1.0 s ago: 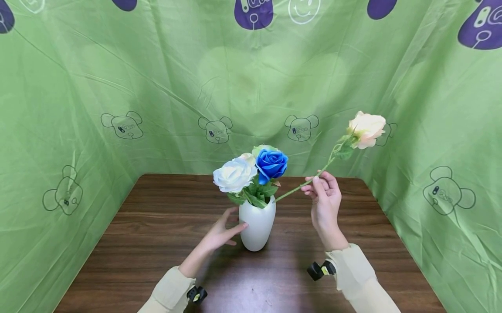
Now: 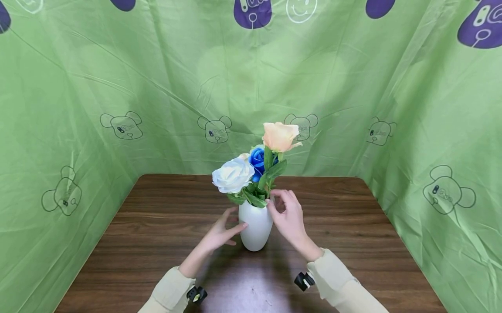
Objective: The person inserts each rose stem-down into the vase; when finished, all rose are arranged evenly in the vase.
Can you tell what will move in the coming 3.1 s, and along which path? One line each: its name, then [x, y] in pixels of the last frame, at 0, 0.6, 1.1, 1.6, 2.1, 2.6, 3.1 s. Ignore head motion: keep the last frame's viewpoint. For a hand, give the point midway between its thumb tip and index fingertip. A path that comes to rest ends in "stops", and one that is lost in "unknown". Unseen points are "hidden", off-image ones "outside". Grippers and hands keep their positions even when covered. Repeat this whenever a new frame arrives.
peach rose with green stem: [273, 160] [276, 158] [275, 158] [278, 159] [284, 165] [276, 185] [274, 188]
right hand: [268, 198] [285, 174] [275, 159] [279, 160] [283, 167] [270, 186] [267, 189]

